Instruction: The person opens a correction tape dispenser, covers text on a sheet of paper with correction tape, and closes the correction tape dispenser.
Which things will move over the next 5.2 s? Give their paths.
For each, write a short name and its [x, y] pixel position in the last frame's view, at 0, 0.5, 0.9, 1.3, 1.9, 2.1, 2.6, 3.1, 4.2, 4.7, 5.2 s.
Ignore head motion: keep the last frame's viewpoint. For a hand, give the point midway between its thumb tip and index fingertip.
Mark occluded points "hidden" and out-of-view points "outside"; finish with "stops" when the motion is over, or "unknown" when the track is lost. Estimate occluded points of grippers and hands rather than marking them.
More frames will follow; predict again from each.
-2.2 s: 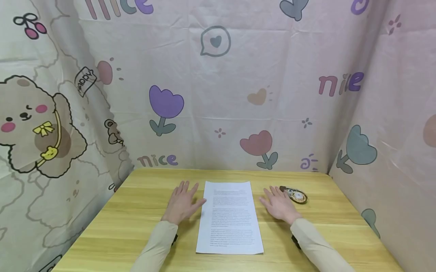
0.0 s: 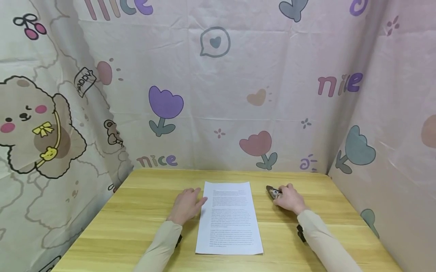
correction tape dispenser: [276, 194] [260, 193] [246, 196] [236, 198] [232, 198] [233, 197] [235, 197] [235, 199] [240, 193] stops
small dark dispenser cap: [269, 189] [250, 187] [235, 190] [225, 194] [220, 194] [220, 194] [219, 196] [218, 198] [192, 196] [185, 201] [184, 202]
left hand: [198, 196] [202, 196] [209, 197] [215, 193] [219, 195] [219, 193] [219, 198] [219, 202] [191, 201] [181, 207] [180, 208]
right hand: [275, 198] [255, 197] [241, 199] [230, 201] [224, 203] [224, 199] [225, 200] [226, 203] [232, 198] stops

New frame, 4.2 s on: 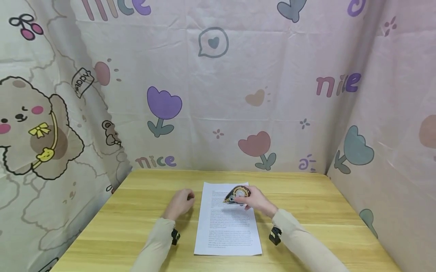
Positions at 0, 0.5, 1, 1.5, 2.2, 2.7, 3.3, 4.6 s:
correction tape dispenser: [238, 194] [237, 194] [237, 194] [237, 190] [232, 190] [229, 189] stops
small dark dispenser cap: [190, 197] [183, 202] [182, 203] [181, 205] stops
left hand: [190, 202] [179, 208] [178, 209] [183, 205] [208, 208] [211, 212] stops
right hand: [231, 199] [230, 198] [230, 198] [231, 196] [226, 196] [223, 195] stops

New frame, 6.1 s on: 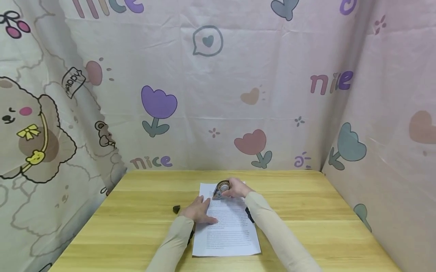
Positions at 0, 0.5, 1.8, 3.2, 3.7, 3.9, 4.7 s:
correction tape dispenser: [222, 189] [222, 188] [225, 188] [228, 188] stops
right hand: [218, 193] [218, 193] [222, 192] [227, 192] stops

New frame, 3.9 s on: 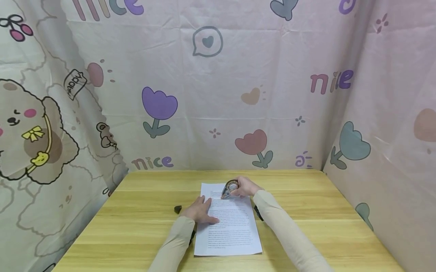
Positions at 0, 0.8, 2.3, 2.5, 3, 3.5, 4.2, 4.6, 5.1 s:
correction tape dispenser: [230, 188] [232, 188] [235, 189] [236, 189] [237, 188] [237, 189] [239, 188] stops
right hand: [228, 192] [230, 192] [234, 193] [234, 192] [235, 192] [236, 192] [238, 192] stops

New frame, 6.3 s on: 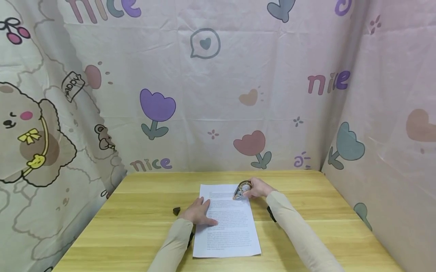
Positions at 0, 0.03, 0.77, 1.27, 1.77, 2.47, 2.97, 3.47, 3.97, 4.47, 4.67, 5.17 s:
right hand: [242, 193] [242, 194] [242, 194] [244, 194] [245, 194] [244, 194] [243, 192] [241, 192] [236, 197] [233, 198] stops

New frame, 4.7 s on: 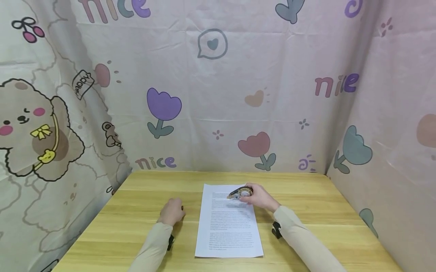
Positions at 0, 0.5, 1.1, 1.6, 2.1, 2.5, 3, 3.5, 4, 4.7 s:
correction tape dispenser: [240, 193] [240, 193] [237, 192] [234, 192] [234, 192] [231, 193] [229, 196] stops
small dark dispenser cap: [182, 208] [182, 208] [189, 200] [194, 199] [200, 196] [206, 194] [212, 195] [212, 195] [215, 195] [220, 196]
left hand: [176, 215] [176, 214] [188, 205] [196, 204] [201, 199] [208, 197] [213, 197] [214, 198] stops
right hand: [236, 198] [235, 199] [231, 198] [229, 197] [228, 196] [225, 198] [222, 200] stops

